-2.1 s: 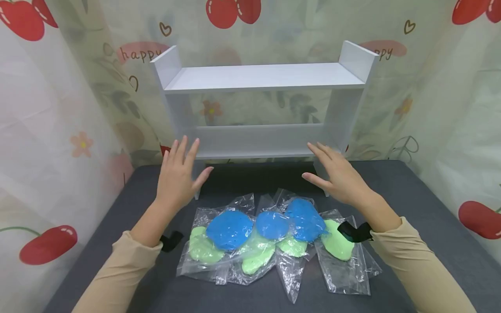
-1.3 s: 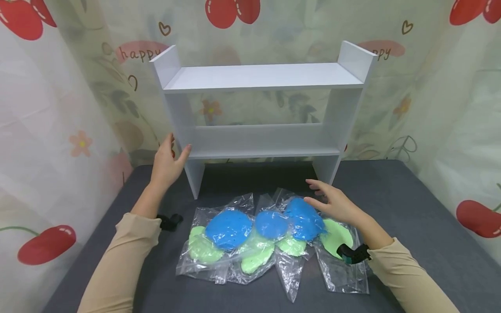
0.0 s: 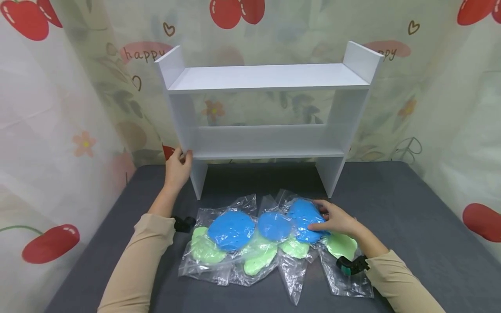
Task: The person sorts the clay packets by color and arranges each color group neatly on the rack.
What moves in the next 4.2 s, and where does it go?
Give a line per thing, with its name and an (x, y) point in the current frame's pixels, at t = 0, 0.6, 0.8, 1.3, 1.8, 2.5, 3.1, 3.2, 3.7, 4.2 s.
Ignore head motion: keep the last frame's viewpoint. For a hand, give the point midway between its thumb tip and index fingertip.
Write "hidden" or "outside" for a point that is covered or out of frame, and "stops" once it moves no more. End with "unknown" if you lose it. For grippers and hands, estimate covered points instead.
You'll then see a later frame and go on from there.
large blue clay packet: (306, 221) (306, 220) (306, 219) (306, 217) (305, 210) (309, 199) (311, 193) (310, 192) (307, 192) (305, 190)
right hand: (308, 211) (307, 212) (307, 211) (309, 207) (311, 203) (318, 193) (319, 188) stops

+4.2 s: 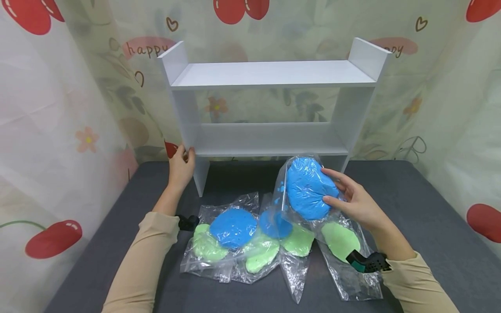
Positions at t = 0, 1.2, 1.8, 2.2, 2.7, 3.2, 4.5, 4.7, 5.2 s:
large blue clay packet: (309, 189) (305, 174) (302, 165) (299, 160) (295, 156) (290, 155) (277, 125) (273, 118) (264, 96)
right hand: (320, 184) (319, 171) (318, 164) (316, 159) (313, 156) (309, 151) (301, 123) (299, 116) (289, 96)

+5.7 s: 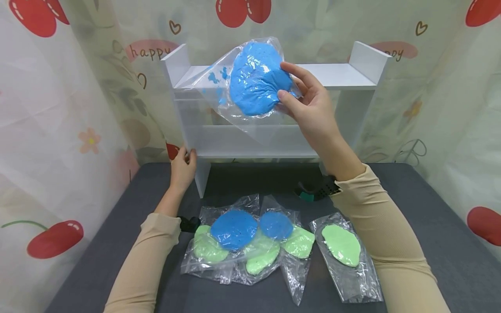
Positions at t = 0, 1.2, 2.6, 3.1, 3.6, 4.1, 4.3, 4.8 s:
large blue clay packet: (257, 78) (227, 74) (211, 74) stops
right hand: (278, 82) (242, 71) (229, 76) (229, 77) (238, 84) (243, 110) (245, 127) (261, 167)

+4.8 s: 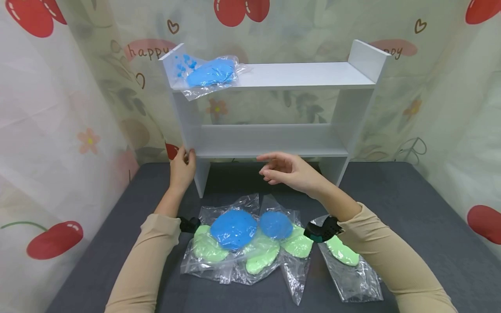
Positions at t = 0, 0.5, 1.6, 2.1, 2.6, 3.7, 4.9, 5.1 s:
small round blue clay packet: (276, 225) (276, 225) (276, 225) (275, 224) (275, 224) (275, 222) (280, 208) (282, 206)
right hand: (260, 167) (278, 188) (285, 208) (285, 215) (284, 218) (284, 215) (291, 199) (293, 197)

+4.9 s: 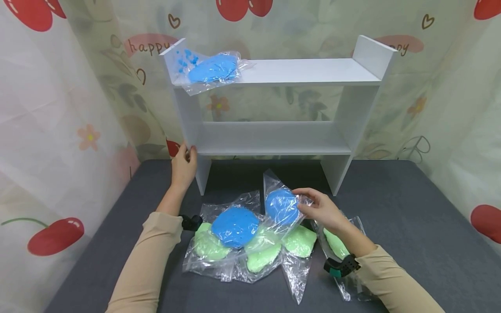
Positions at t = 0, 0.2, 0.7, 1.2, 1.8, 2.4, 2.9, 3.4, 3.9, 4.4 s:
small round blue clay packet: (283, 207) (284, 204) (288, 199) (293, 192) (299, 186) (298, 186) (296, 186) (296, 180) (295, 174) (297, 162)
right hand: (293, 198) (295, 196) (299, 191) (304, 185) (312, 176) (311, 178) (311, 177) (312, 173) (312, 167) (317, 154)

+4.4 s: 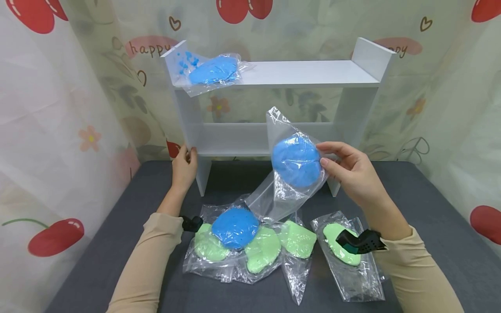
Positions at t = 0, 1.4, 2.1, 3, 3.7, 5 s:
small round blue clay packet: (297, 163) (305, 123) (311, 92) (308, 55) (288, 65) (268, 69)
right hand: (317, 155) (331, 117) (341, 87) (334, 53) (306, 61) (277, 71)

